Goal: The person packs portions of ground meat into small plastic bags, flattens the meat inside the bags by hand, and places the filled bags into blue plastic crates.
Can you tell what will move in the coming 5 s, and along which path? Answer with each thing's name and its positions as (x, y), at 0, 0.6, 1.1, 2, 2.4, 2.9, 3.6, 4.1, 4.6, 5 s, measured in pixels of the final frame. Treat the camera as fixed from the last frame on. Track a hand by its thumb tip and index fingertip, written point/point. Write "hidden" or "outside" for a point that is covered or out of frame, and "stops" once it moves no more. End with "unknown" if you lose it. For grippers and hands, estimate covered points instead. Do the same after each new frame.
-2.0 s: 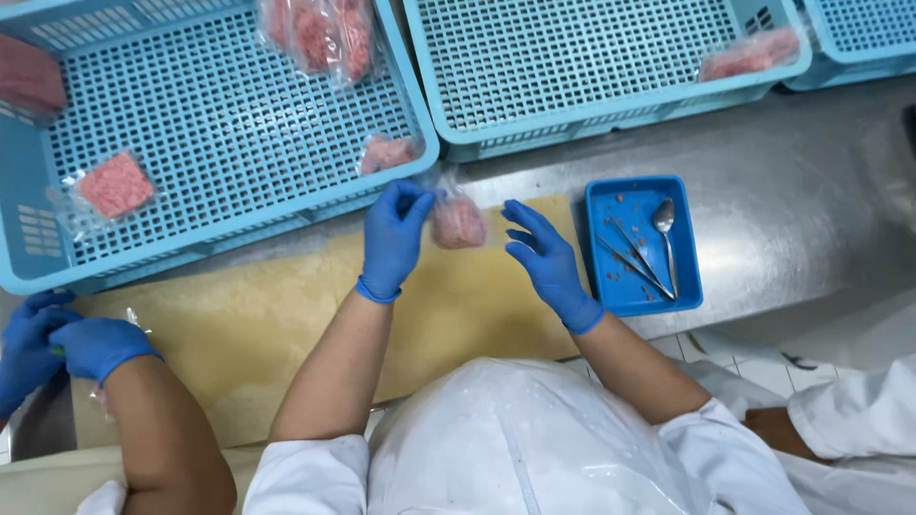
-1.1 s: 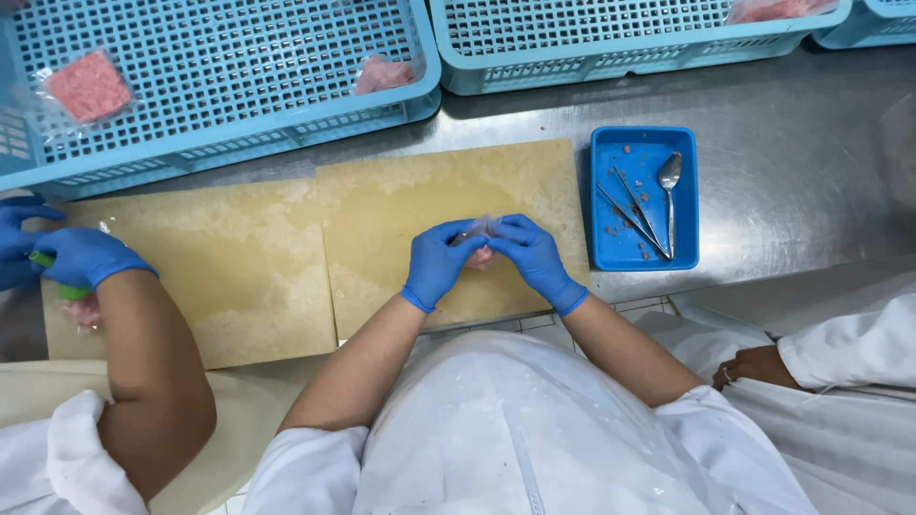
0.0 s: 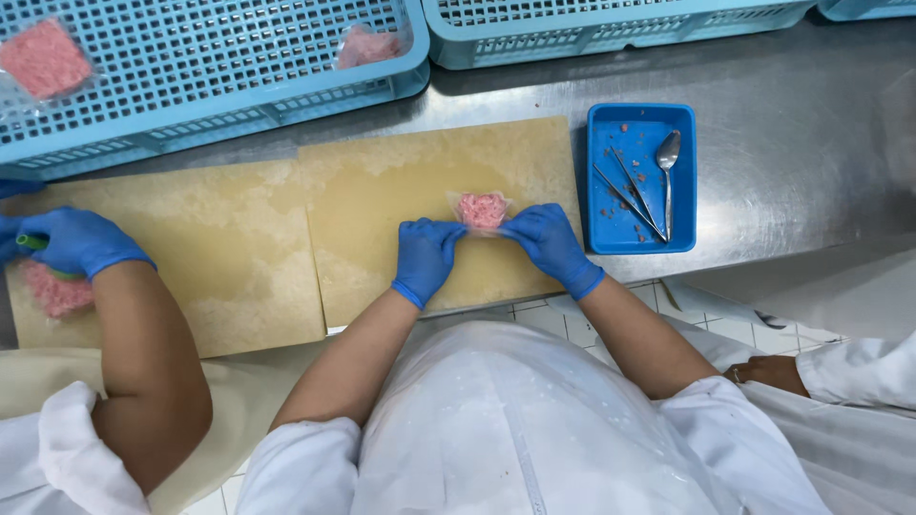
small plastic bag of ground meat: (482, 212) (483, 217) (502, 218) (485, 220) (483, 236) (483, 230) (484, 222) (489, 220) (490, 226) (461, 241)
left hand: (461, 234)/(467, 234) (466, 228)/(458, 241) (454, 239)/(453, 241) (459, 237)/(454, 240) (455, 236)/(450, 241) (457, 245)/(453, 246) (453, 241)/(446, 241) (454, 258)/(452, 257) (450, 219)/(449, 220) (425, 195)/(421, 182)
right hand: (504, 232)/(498, 230) (474, 202)/(473, 180) (411, 231)/(394, 185) (440, 170)/(442, 127) (423, 179)/(424, 135) (426, 206)/(419, 166) (440, 189)/(436, 145) (502, 209)/(521, 150) (515, 226)/(506, 221) (494, 195)/(489, 196)

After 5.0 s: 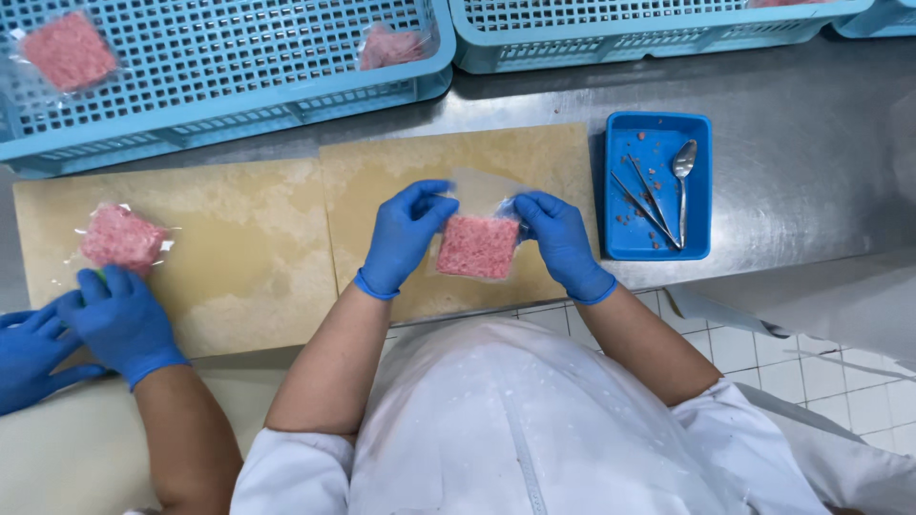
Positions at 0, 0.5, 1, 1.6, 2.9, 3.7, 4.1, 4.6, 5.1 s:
small plastic bag of ground meat: (478, 245) (101, 37) (20, 31) stops
small plastic bag of ground meat: (391, 49) (391, 49) (439, 119) (496, 201) (506, 224) (496, 240) (490, 233) (518, 248) (514, 200)
left hand: (450, 198)/(447, 185) (107, 64)/(93, 64) (402, 29)/(403, 25) (471, 161)/(477, 169) (499, 236)/(484, 211) (487, 216)/(488, 220) (474, 205)/(475, 207) (496, 267)/(492, 257) (491, 232)/(494, 235)
right hand: (518, 200)/(513, 201) (531, 183)/(515, 181) (526, 182)/(510, 178) (488, 225)/(504, 156) (528, 231)/(527, 219) (537, 247)/(530, 237) (538, 249)/(532, 241) (555, 223)/(552, 218) (547, 230)/(537, 224)

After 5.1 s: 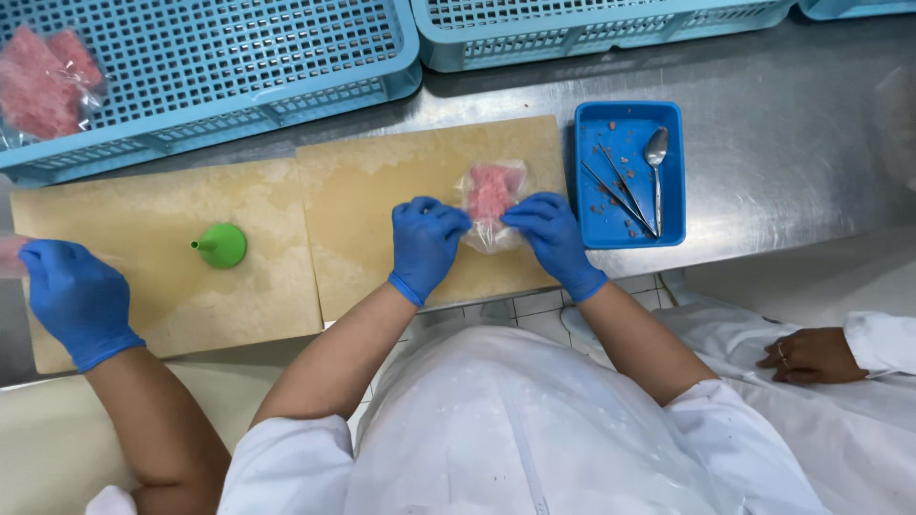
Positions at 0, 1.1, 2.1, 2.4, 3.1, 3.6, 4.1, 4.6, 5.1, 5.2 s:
small plastic bag of ground meat: (491, 195) (493, 208) (499, 242) (499, 238) (506, 228) (507, 231) (507, 233) (495, 240) (499, 229) (505, 237)
right hand: (519, 220)/(509, 214) (505, 239)/(495, 233) (452, 187)/(442, 158) (455, 185)/(449, 152) (456, 174)/(461, 135) (459, 187)/(460, 149) (447, 183)/(455, 139) (455, 202)/(446, 169) (504, 245)/(505, 236) (522, 224)/(526, 219)

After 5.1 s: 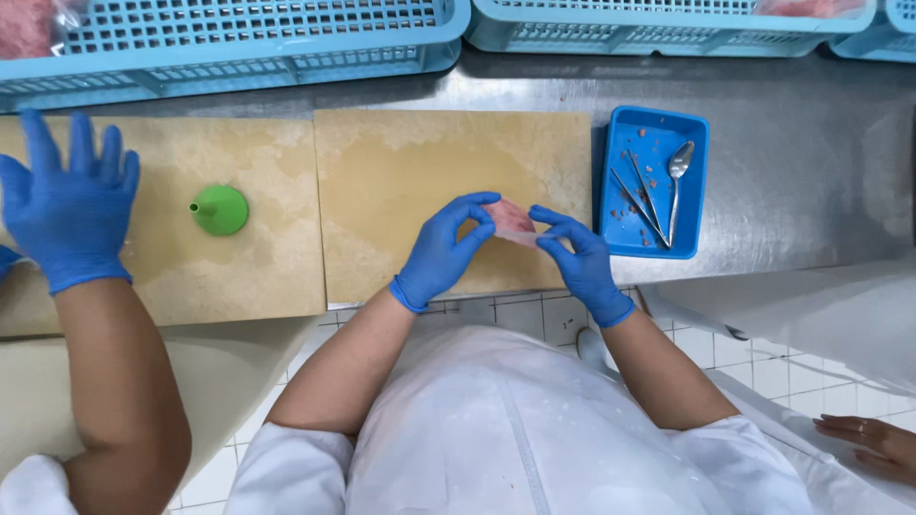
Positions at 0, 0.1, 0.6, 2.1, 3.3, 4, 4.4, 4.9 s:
small plastic bag of ground meat: (510, 220) (516, 230) (517, 227) outside stops
small plastic bag of ground meat: hidden hidden hidden outside (513, 169) (528, 234) (518, 217) (522, 231)
left hand: (494, 225)/(492, 225) (506, 233)/(501, 207) (497, 258)/(491, 254) outside (500, 186)/(481, 184) (498, 229)/(495, 225) (500, 233)/(505, 227) (492, 228)/(487, 211)
right hand: (529, 242)/(531, 233) (550, 223)/(555, 218) (576, 178)/(575, 182) (506, 152)/(489, 149) (508, 180)/(516, 148) (534, 232)/(541, 219) (520, 240)/(515, 237) (533, 236)/(537, 208)

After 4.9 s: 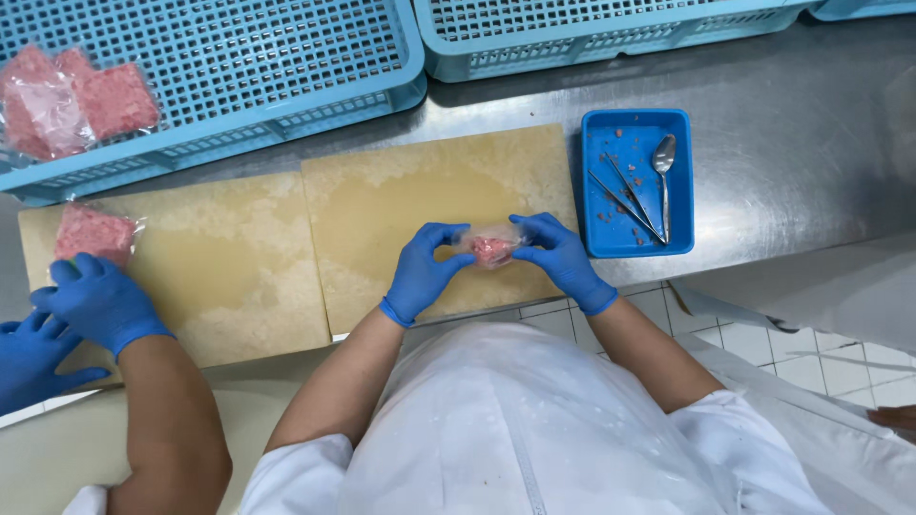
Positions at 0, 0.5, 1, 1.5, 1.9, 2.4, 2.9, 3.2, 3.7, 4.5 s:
small plastic bag of ground meat: (491, 249) (485, 205) (483, 228) (464, 250) (472, 252) (482, 252) (484, 252) (485, 252) (488, 252) (489, 227)
left hand: (470, 248)/(464, 234) (464, 233)/(471, 233) (463, 242)/(462, 248) (455, 247)/(450, 252) (449, 250)/(439, 252) (446, 252)/(437, 257) (433, 249)/(431, 255) (437, 248)/(436, 254) (441, 253)/(436, 257) (446, 256)/(444, 253)
right hand: (513, 250)/(513, 224) (516, 223)/(507, 222) (504, 241)/(506, 244) (428, 212)/(415, 187) (423, 205)/(418, 166) (417, 199)/(414, 158) (435, 228)/(432, 197) (456, 226)/(455, 209) (431, 210)/(432, 171) (520, 215)/(534, 174)

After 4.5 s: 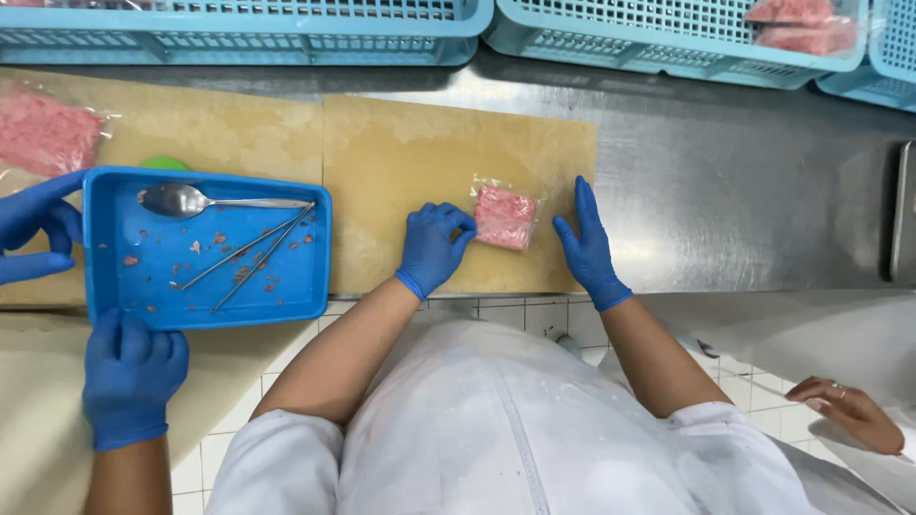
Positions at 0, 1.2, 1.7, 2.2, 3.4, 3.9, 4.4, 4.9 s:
small plastic bag of ground meat: (504, 217) (582, 214) (582, 214) (610, 208) (612, 227) (622, 197) (604, 196) (593, 196)
yellow cutting board: (458, 197) (540, 205) (600, 196) (631, 203) stops
left hand: (471, 236)/(470, 232) (529, 243)/(527, 204) (592, 233)/(586, 195) (624, 240)/(623, 230) (644, 204)/(624, 188) (644, 195)/(655, 193) (635, 252)/(645, 233) (618, 251)/(624, 238)
right hand: (556, 212)/(580, 174) (618, 220)/(635, 190) (669, 207)/(684, 175) (661, 242)/(677, 218) (679, 200)/(680, 198) (686, 196)/(688, 191) (685, 233)/(678, 217) (663, 256)/(661, 229)

